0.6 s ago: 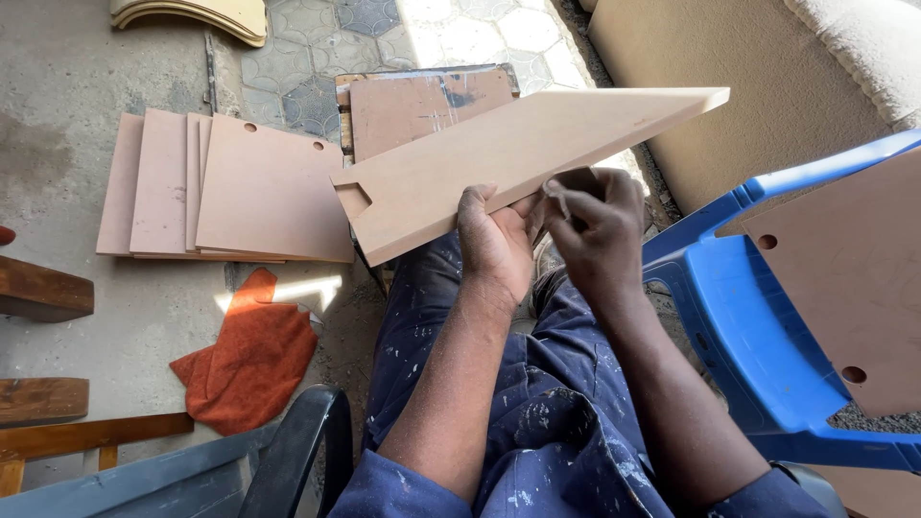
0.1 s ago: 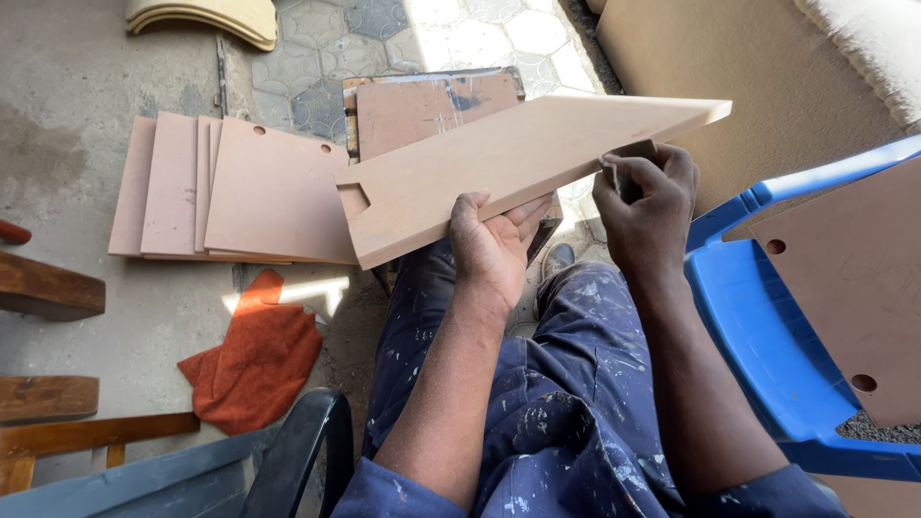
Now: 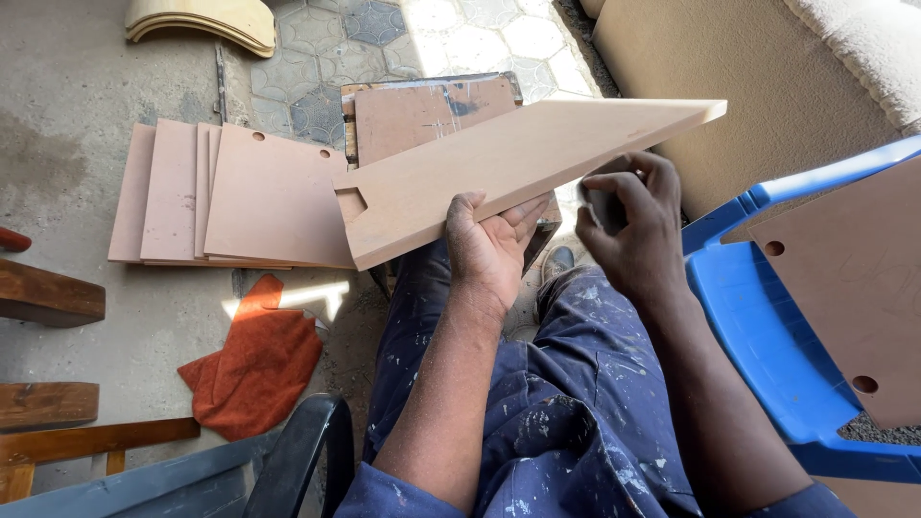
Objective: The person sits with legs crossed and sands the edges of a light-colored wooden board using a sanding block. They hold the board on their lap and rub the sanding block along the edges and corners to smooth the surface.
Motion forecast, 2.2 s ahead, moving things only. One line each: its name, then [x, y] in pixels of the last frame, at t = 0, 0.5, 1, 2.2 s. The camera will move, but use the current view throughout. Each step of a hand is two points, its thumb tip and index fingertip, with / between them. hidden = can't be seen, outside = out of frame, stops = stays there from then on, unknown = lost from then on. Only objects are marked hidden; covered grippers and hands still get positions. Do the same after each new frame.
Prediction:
light-colored notched wooden board: [504, 164] [498, 159] [493, 158] [483, 160]
dark sanding block: [607, 197] [581, 196] [571, 187] [647, 184]
left hand: [474, 188]/[526, 175] [448, 177]/[497, 170] [511, 132]/[527, 166] [482, 120]/[522, 171]
right hand: [584, 212]/[588, 183] [565, 228]/[547, 185] [556, 209]/[553, 168] [621, 215]/[661, 126]

